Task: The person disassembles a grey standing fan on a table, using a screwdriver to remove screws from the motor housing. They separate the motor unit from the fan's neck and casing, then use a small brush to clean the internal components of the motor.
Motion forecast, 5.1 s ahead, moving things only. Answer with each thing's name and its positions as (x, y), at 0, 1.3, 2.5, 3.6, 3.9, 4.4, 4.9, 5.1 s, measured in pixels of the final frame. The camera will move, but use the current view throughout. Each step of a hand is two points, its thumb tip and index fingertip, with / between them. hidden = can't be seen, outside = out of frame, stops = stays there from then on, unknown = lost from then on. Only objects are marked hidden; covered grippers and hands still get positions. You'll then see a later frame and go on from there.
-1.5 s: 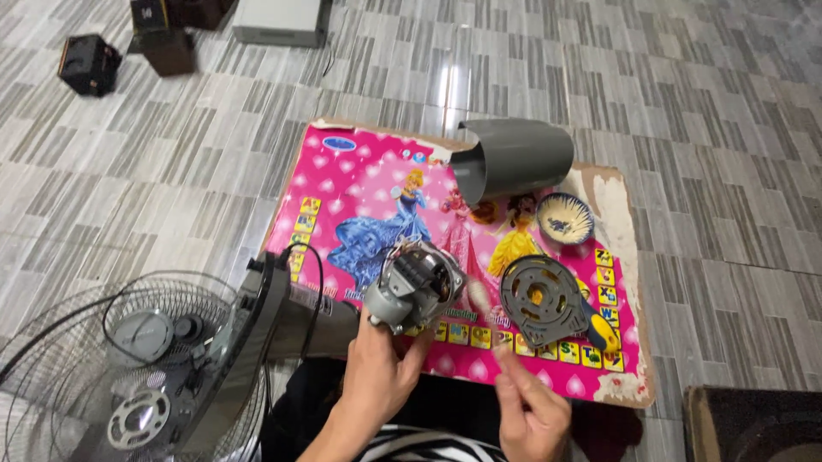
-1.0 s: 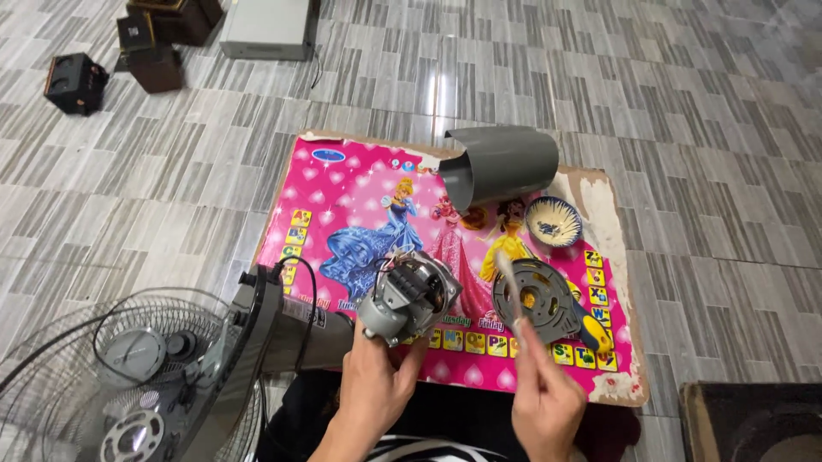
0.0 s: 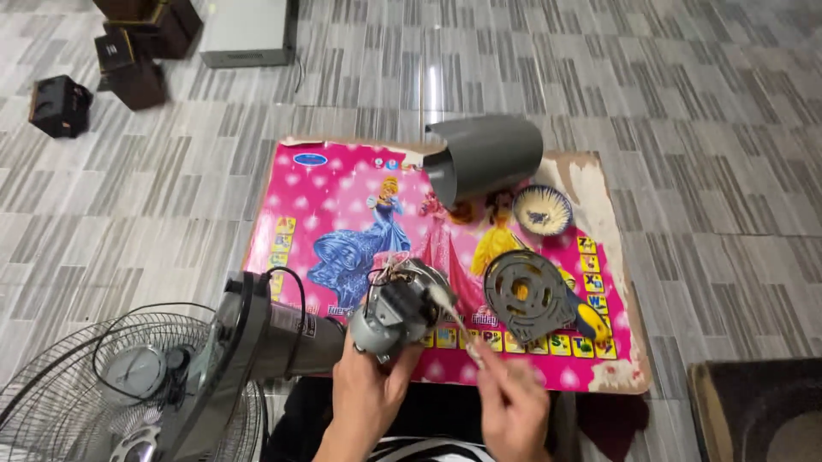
grey fan body with exposed motor: (321, 346) (316, 342) (322, 310) stops
white toothbrush: (464, 331) (526, 326) (484, 345) (501, 324) (502, 322) (494, 331) (490, 336) (504, 334)
left hand: (413, 345)/(385, 303) (416, 351)/(388, 302) (418, 374)/(391, 302) stops
right hand: (476, 369)/(473, 343) (526, 382)/(528, 348) (523, 384)/(517, 354) (534, 374)/(528, 347) (526, 371)/(521, 344) (529, 377)/(521, 351) stops

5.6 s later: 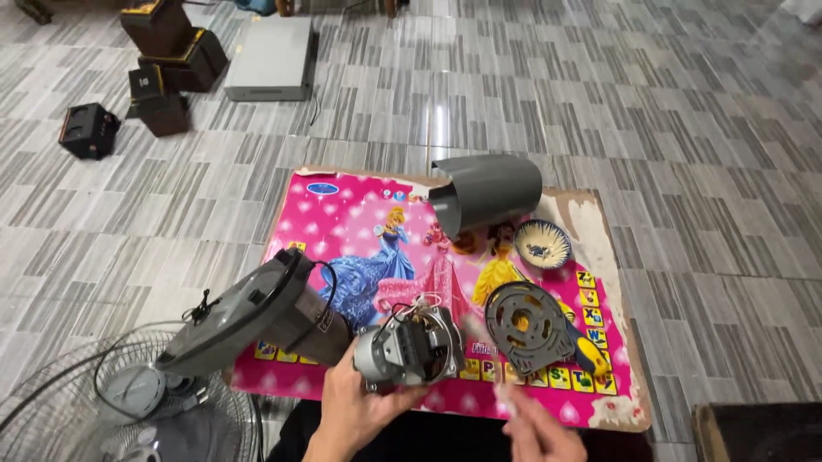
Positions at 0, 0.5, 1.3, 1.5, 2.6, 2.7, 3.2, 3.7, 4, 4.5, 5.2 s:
white toothbrush: (496, 372) (472, 367) (468, 362) (463, 359) (461, 364) (481, 357) (440, 360) (432, 373) (461, 360) (488, 360) (430, 366)
left hand: (423, 385)/(395, 331) (423, 384)/(396, 331) (423, 385)/(399, 332) (428, 387)/(398, 324) (435, 371)/(400, 322) (435, 372)/(401, 320) (434, 370)/(402, 323) (434, 372)/(404, 328) (434, 373)/(402, 321) (432, 373)/(398, 322) (432, 372)/(390, 313)
right hand: (512, 417)/(510, 384) (496, 428)/(492, 401) (497, 423)/(490, 392) (496, 423)/(491, 395) (521, 406)/(512, 379) (514, 404)/(505, 375) (503, 402)/(494, 375) (502, 415)/(491, 389) (521, 410)/(516, 382) (519, 416)/(518, 392) (506, 411)/(496, 387)

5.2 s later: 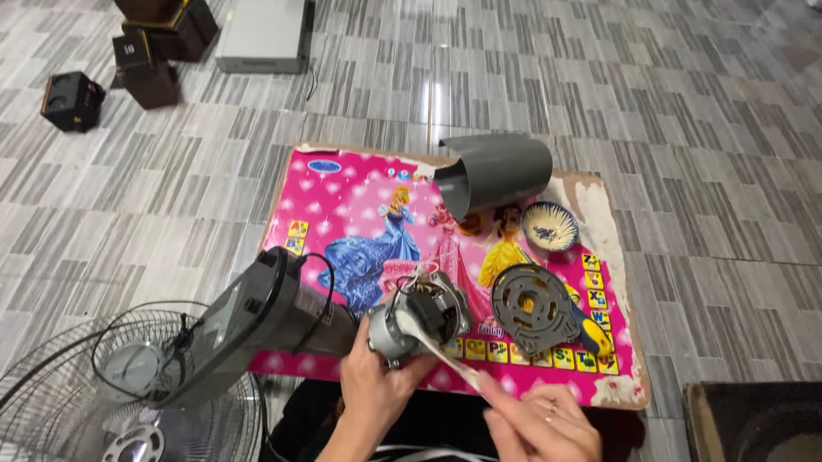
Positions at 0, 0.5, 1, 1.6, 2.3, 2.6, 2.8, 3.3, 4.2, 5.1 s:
grey fan body with exposed motor: (330, 331) (332, 337) (327, 334) (330, 330) (326, 326) (325, 323) stops
white toothbrush: (444, 357) (476, 353) (598, 288) (602, 296) (583, 296) stops
blue and yellow screwdriver: (590, 332) (590, 332) (590, 332) (590, 332) (590, 332) (582, 332) (586, 334) (587, 340) (622, 331) (618, 330)
left hand: (438, 361)/(396, 302) (438, 359)/(403, 310) (435, 360)/(393, 306) (436, 362)/(401, 315) (430, 357)/(395, 312) (427, 354)/(392, 307) (426, 354)/(391, 309) (426, 350)/(392, 302) (425, 351)/(386, 296) (423, 352)/(389, 318)
right hand: (512, 399)/(503, 376) (520, 387)/(513, 366) (607, 356)/(616, 331) (617, 340)/(621, 317) (591, 347)/(607, 324) (588, 343)/(601, 321) (578, 347)/(598, 320) (586, 348)/(603, 332) (662, 363)/(663, 346) (622, 351)/(641, 334)

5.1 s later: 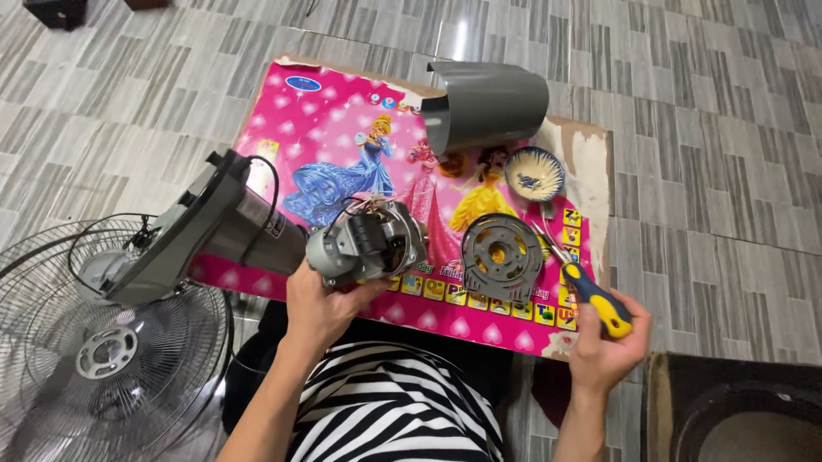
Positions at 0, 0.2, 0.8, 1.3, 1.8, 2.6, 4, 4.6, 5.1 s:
grey fan body with exposed motor: (279, 245) (282, 242) (283, 249) (243, 232) (202, 212) (352, 262) (354, 251) (367, 247) (374, 249)
blue and yellow screwdriver: (581, 285) (562, 280) (556, 280) (555, 280) (557, 278) (557, 276) (551, 263) stops
left hand: (382, 288)/(353, 250) (386, 288)/(355, 250) (384, 290)/(355, 241) (363, 293)/(345, 262) (104, 266)/(169, 225) (245, 165)/(291, 188) (253, 173)/(300, 185) (264, 169)/(308, 180) (270, 171)/(315, 183)
right hand: (590, 311)/(613, 296) (556, 305)/(580, 286) (554, 308)/(570, 285) (555, 309)/(570, 286) (559, 310)/(572, 289) (561, 306)/(574, 285) (407, 402)/(434, 315) (459, 354)/(443, 315) (460, 433)/(441, 374)

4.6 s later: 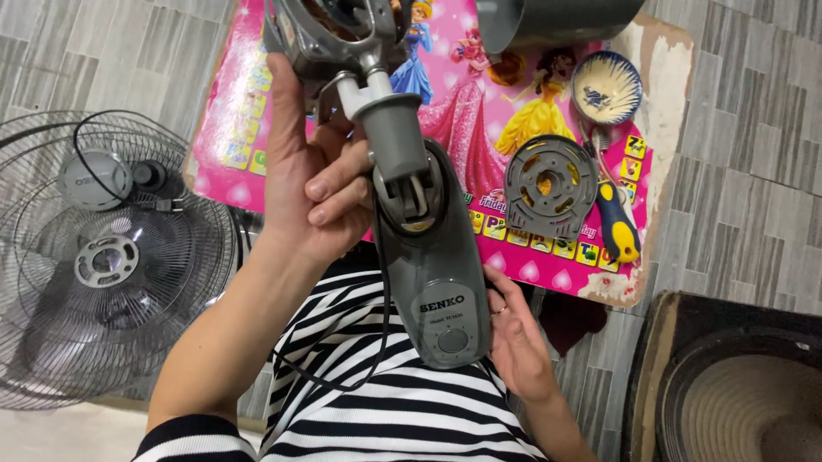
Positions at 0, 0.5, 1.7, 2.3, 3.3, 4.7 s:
grey fan body with exposed motor: (408, 190) (412, 188) (442, 186) (447, 184) (442, 189) (360, 210)
left hand: (269, 70)/(339, 95) (279, 74)/(350, 101) (305, 77)/(354, 105) (309, 81)/(358, 109) (309, 76)/(373, 108) (172, 222)/(272, 161)
right hand: (504, 316)/(482, 265) (485, 381)/(467, 319) (510, 399)/(520, 405) (507, 365)/(512, 362) (517, 391)/(536, 396) (419, 283)/(420, 239)

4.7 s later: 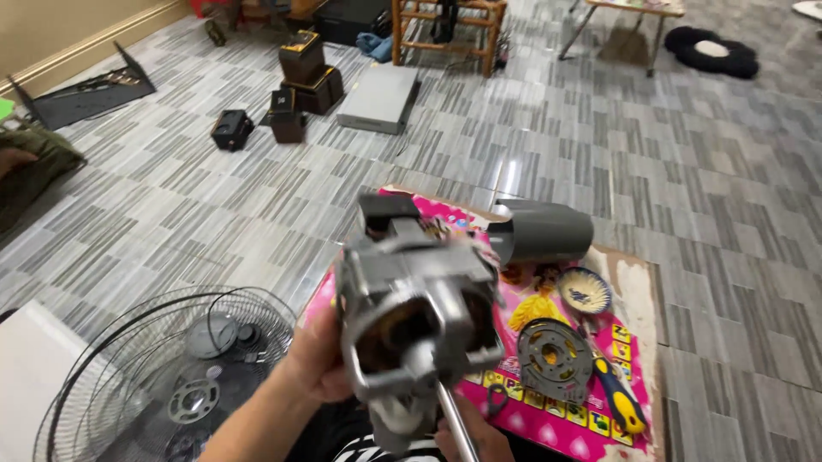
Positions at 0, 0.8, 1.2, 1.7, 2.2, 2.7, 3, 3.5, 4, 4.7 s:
grey fan body with exposed motor: (411, 314) (416, 244) (393, 249) (407, 278) (416, 286) (427, 292) (433, 301) (437, 293) (427, 288) (385, 242)
left hand: (334, 308)/(374, 290) (368, 279)/(413, 247) (379, 304)/(407, 270) (374, 324)/(387, 289) (398, 345)/(424, 315) (418, 388)/(424, 339) (419, 404)/(432, 352) (430, 417)/(434, 341) (431, 414)/(419, 333) (368, 329)/(367, 262)
right hand: (443, 437)/(445, 395) (467, 400)/(470, 362) (452, 389)/(453, 348) (415, 389)/(441, 323) (416, 377)/(442, 326) (432, 387)/(454, 333) (452, 397)/(471, 338) (460, 395)/(465, 342) (453, 391)/(462, 338) (515, 290)/(569, 240)

